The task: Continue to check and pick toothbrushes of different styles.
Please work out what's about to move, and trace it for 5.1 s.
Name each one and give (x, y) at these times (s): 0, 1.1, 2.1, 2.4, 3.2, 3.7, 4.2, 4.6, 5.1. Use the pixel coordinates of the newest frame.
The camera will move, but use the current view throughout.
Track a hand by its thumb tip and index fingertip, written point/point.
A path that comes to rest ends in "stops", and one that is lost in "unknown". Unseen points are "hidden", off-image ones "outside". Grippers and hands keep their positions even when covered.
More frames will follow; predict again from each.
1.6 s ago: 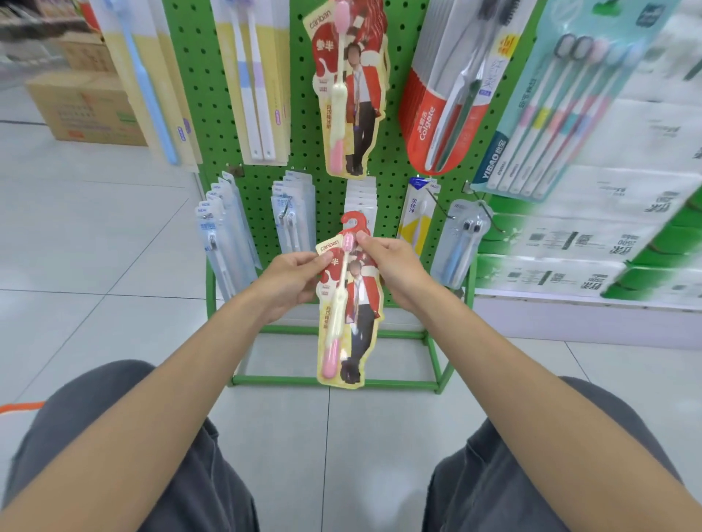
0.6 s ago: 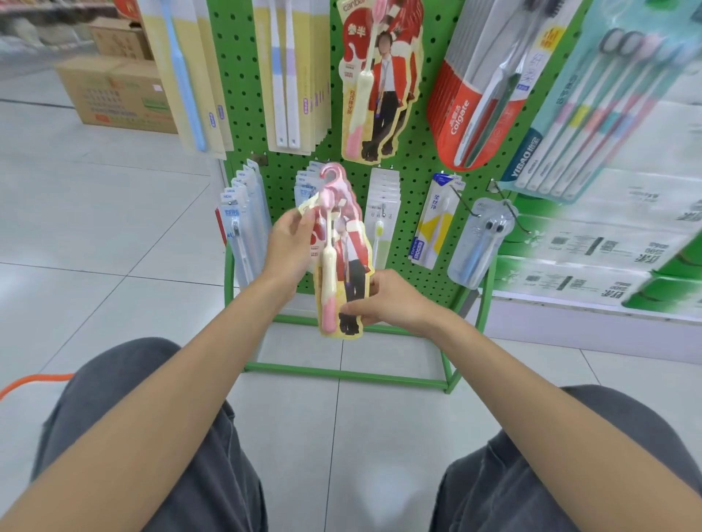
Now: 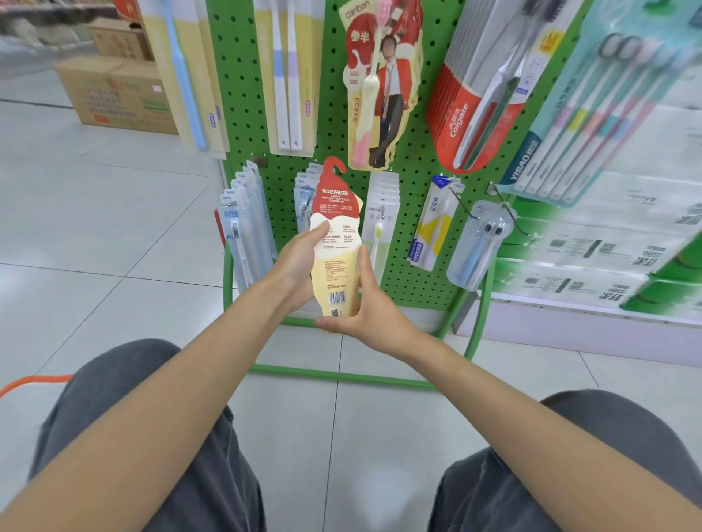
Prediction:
pink toothbrush in red and yellow Canban pack: (336, 247) (354, 286) (382, 161) (381, 107) (371, 110) (371, 114) (367, 112) (365, 106) (380, 87)
pink toothbrush in red and yellow Canban pack: (378, 84) (378, 84) (378, 84) (378, 84) (378, 84) (406, 92) (426, 142) (411, 196) (378, 260)
left hand: (330, 228)/(347, 233) (360, 242)/(382, 266) (368, 86)/(373, 74) (366, 3)/outside (346, 20)/(352, 6) (344, 22)/(350, 13) (343, 20)/(347, 13) (340, 22)/(341, 10) (365, 197)/(369, 200)
right hand: (314, 322)/(360, 245) (388, 228)/(383, 233) (413, 71)/(400, 69) outside outside outside (468, 23)/(445, 37) (446, 88)/(425, 91) (398, 182)/(382, 178)

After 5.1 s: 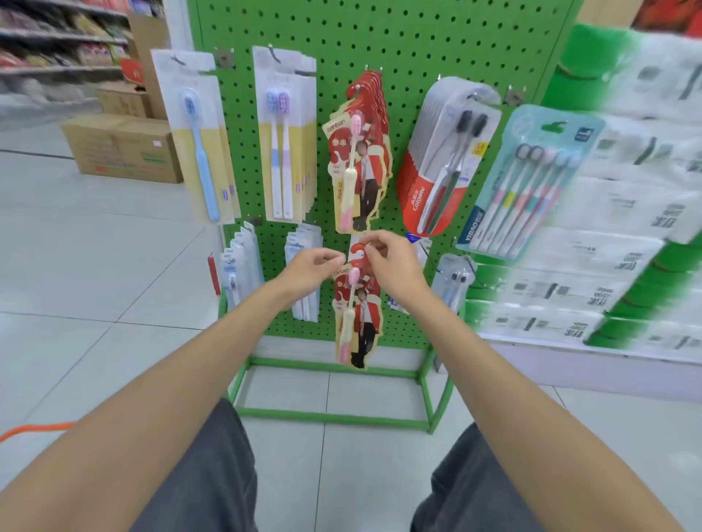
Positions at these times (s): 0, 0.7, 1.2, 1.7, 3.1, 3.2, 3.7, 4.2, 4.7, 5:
pink toothbrush in red and yellow Canban pack: (358, 310) (335, 349) (334, 333) (316, 310) (325, 358) (327, 369) (329, 379) (346, 380) (354, 354) (379, 322)
left hand: (345, 260)/(349, 261) (327, 296)/(334, 299) (311, 287)/(319, 289) (278, 274)/(286, 272) (323, 287)/(348, 318) (335, 297)/(357, 329) (340, 303)/(363, 342) (355, 322)/(352, 339) (357, 336)/(335, 325) (343, 273)/(327, 280)
right hand: (371, 248)/(359, 245) (350, 281)/(354, 306) (332, 307)/(357, 336) (325, 362)/(324, 363) (329, 360)/(347, 313) (336, 335)/(358, 300) (353, 304)/(348, 313) (349, 310)/(341, 339) (368, 300)/(357, 294) (388, 264)/(380, 253)

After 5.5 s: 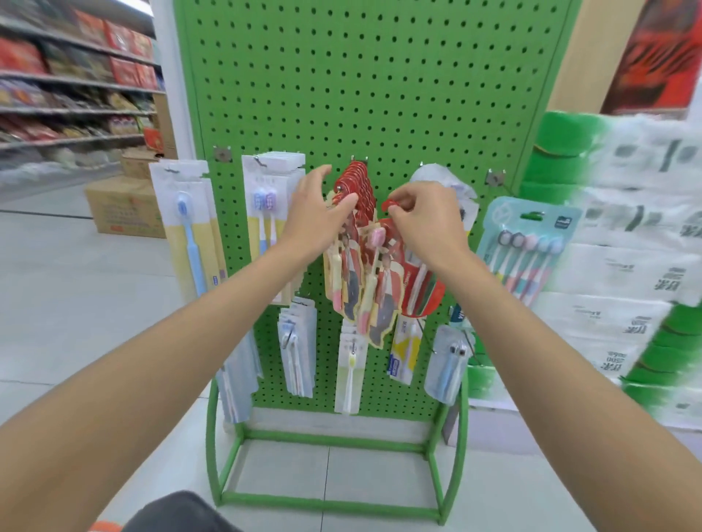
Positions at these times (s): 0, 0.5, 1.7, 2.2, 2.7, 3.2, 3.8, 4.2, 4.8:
pink toothbrush in red and yellow Canban pack: (344, 267) (339, 259) (340, 270) (338, 269) (344, 267) (348, 268) (341, 263) (344, 248) (344, 248)
pink toothbrush in red and yellow Canban pack: (381, 283) (380, 253) (366, 248) (358, 246) hidden hidden hidden hidden hidden
pink toothbrush in red and yellow Canban pack: hidden hidden hidden hidden hidden (367, 228) (382, 281) (373, 347) (339, 425)
left hand: (355, 191)/(331, 163) (346, 191)/(341, 185) (343, 198)/(342, 196) (341, 196)/(333, 182) (345, 181)/(350, 175) (344, 179)/(349, 174) (345, 178)/(343, 169) (342, 282)/(350, 278) (337, 380)/(340, 388)
right hand: (398, 202)/(390, 196) (374, 181)/(369, 177) (360, 185)/(357, 183) (352, 188)/(340, 187) (349, 181)/(350, 182) (369, 172)/(371, 180) (395, 206)/(386, 202) (389, 271)/(381, 270) (346, 373)/(350, 378)

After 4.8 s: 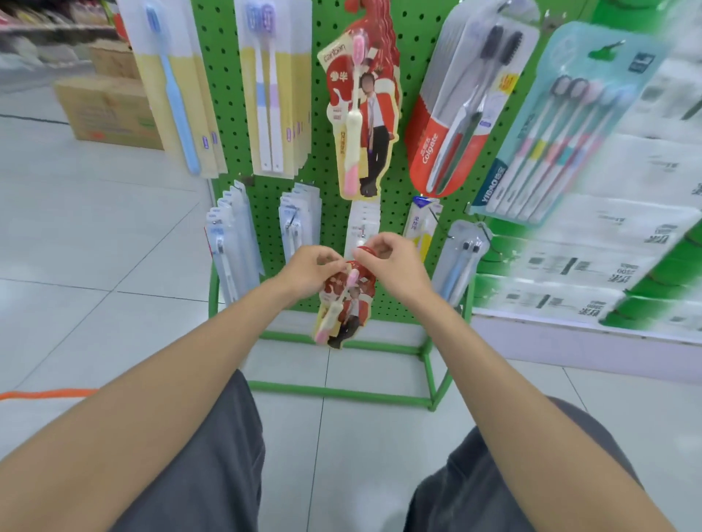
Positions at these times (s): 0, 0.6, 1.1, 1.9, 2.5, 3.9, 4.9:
pink toothbrush in red and yellow Canban pack: (347, 304) (347, 324) (333, 295) (320, 252) (305, 262) (318, 312) (350, 292)
left hand: (345, 263)/(349, 270) (334, 271)/(341, 266) (312, 248)/(311, 255) (290, 230)/(291, 223) (299, 231)/(311, 236) (320, 251)/(342, 285) (357, 281)/(353, 276)
right hand: (356, 251)/(360, 256) (360, 258)/(364, 289) (340, 285)/(336, 295) (329, 304)/(328, 300) (301, 321)/(307, 287) (352, 274)/(349, 281) (368, 230)/(361, 222)

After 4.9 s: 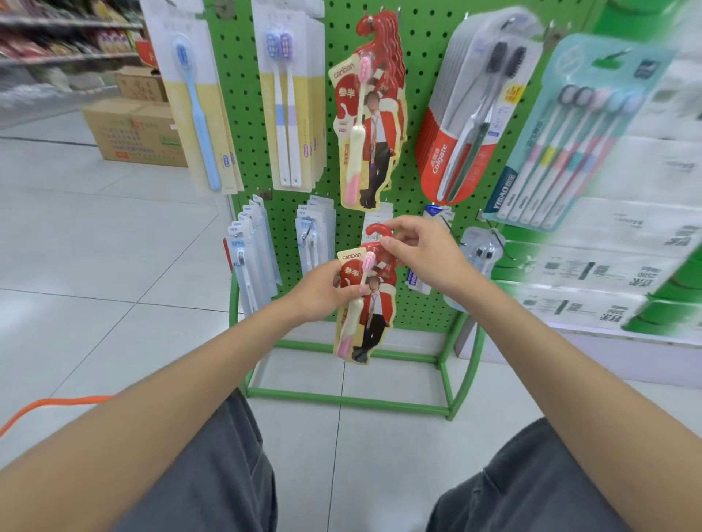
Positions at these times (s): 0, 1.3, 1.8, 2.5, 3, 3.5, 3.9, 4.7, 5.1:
pink toothbrush in red and yellow Canban pack: (365, 298) (427, 101) (412, 112) (402, 117) hidden hidden hidden hidden hidden
pink toothbrush in red and yellow Canban pack: hidden hidden hidden hidden hidden hidden (401, 88) (424, 119) (427, 143)
left hand: (372, 288)/(368, 283) (387, 28)/(382, 24) (391, 21)/(382, 18) (383, 40)/(377, 27) (381, 42)/(373, 17) (388, 47)/(377, 10) (387, 48)/(383, 9) (389, 51)/(383, 12) (399, 46)/(410, 26)
right hand: (381, 238)/(375, 231) (443, 1)/(427, 5) (412, 12)/(401, 16) (383, 36)/(388, 27) (397, 13)/(395, 12) (382, 30)/(387, 35) (401, 14)/(401, 22) (439, 10)/(438, 25) (450, 37)/(439, 37)

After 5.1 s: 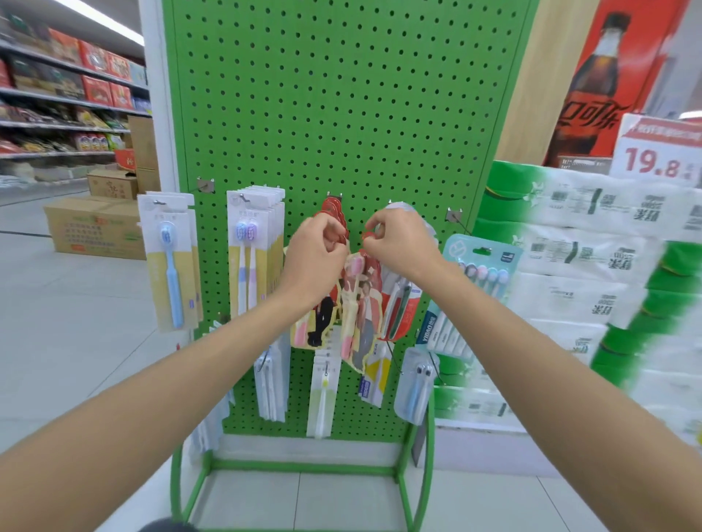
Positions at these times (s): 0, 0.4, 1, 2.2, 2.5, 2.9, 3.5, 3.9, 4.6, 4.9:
pink toothbrush in red and yellow Canban pack: (361, 307) (359, 369) (347, 421) (327, 415) (326, 408) (321, 415) (323, 440) (323, 456) (337, 459) (333, 457)
left hand: (336, 246)/(343, 235) (347, 326)/(346, 321) (331, 381)/(335, 377) (306, 383)/(308, 374) (315, 383)/(325, 382) (317, 399)/(321, 387) (308, 385)/(331, 397) (312, 391)/(334, 419) (355, 439)/(356, 416) (356, 439)/(336, 420)
right hand: (373, 239)/(366, 234) (376, 290)/(366, 290) (354, 373)/(350, 377) (329, 464)/(329, 461) (341, 457)/(323, 397) (314, 455)/(343, 392) (325, 440)/(327, 421) (340, 416)/(336, 424) (346, 402)/(344, 390) (347, 393)/(342, 406)

